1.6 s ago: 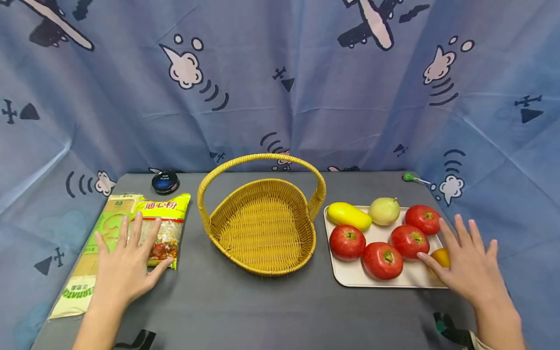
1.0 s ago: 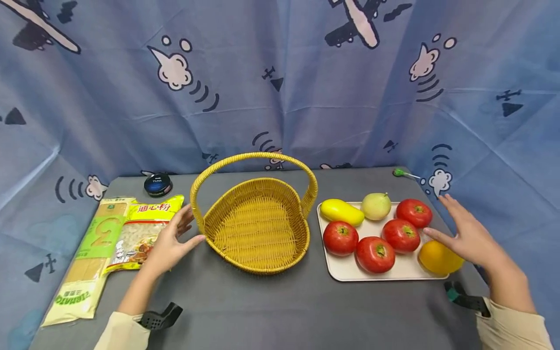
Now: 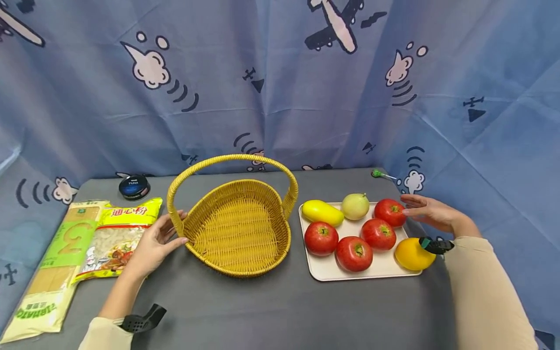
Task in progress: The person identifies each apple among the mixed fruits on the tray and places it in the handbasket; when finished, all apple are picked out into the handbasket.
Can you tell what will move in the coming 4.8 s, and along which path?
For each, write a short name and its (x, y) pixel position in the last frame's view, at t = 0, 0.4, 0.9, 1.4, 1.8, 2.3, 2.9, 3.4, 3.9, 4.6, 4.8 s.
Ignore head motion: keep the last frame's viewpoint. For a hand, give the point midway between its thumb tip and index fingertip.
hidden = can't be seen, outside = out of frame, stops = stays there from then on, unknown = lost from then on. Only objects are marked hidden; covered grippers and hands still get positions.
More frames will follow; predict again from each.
red apple: (390, 213) (390, 213) (389, 213) (395, 207) (400, 205) (370, 216) (295, 229) (252, 218) (228, 208) (225, 212) (225, 212)
right hand: (410, 204) (403, 209) (398, 211) (405, 204) (410, 202) (382, 213) (306, 225) (262, 214) (240, 204) stops

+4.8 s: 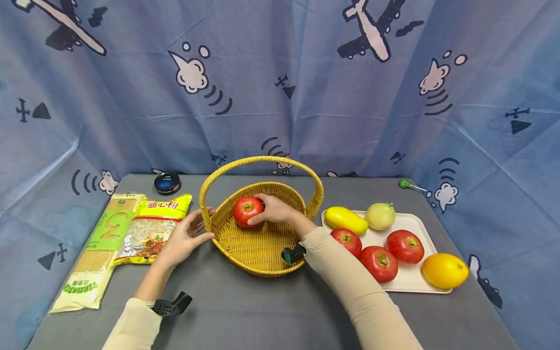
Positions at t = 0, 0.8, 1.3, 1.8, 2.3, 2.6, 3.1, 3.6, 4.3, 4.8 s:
red apple: (404, 247) (404, 247) (404, 247) (404, 247) (404, 247) (404, 247) (404, 247) (404, 246) (408, 237) (399, 227)
right hand: (260, 207) (268, 203) (306, 225) (378, 221) (410, 222) (414, 227) (416, 237) (414, 241) (418, 233) (407, 225)

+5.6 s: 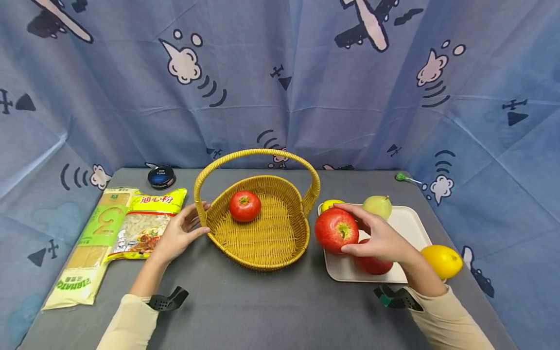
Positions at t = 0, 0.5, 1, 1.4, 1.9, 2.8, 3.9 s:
red apple: (337, 230) (293, 224) (276, 206) (273, 203) stops
right hand: (346, 226) (301, 219) (284, 201) (282, 197) (282, 196) (279, 195) (316, 221)

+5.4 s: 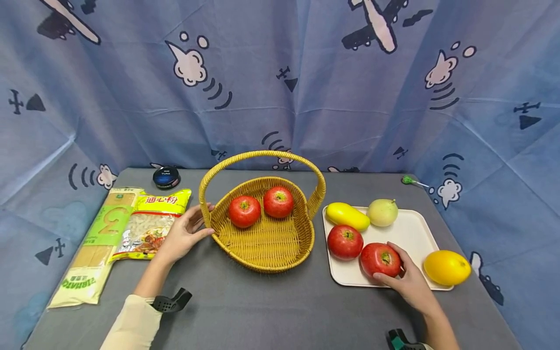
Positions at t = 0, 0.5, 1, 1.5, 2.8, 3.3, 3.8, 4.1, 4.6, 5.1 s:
red apple: (381, 262) (384, 252) (340, 247) (282, 235) (250, 242) stops
right hand: (389, 256) (394, 248) (349, 243) (290, 233) (261, 241) (266, 237) (293, 232) (333, 229) (366, 235) (360, 240)

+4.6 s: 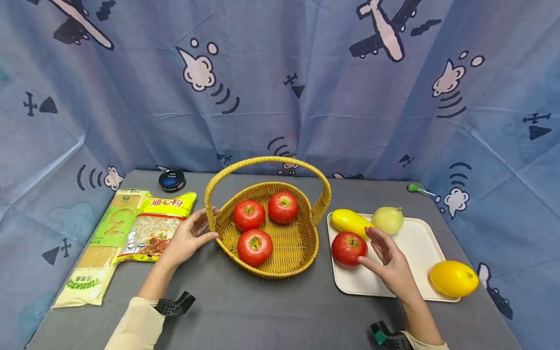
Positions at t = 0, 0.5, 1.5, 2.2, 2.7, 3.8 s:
red apple: (349, 249) (349, 249) (350, 247) (316, 244) (295, 237) (290, 249)
right hand: (371, 243) (365, 247) (363, 246) (331, 242) (307, 235) (301, 244)

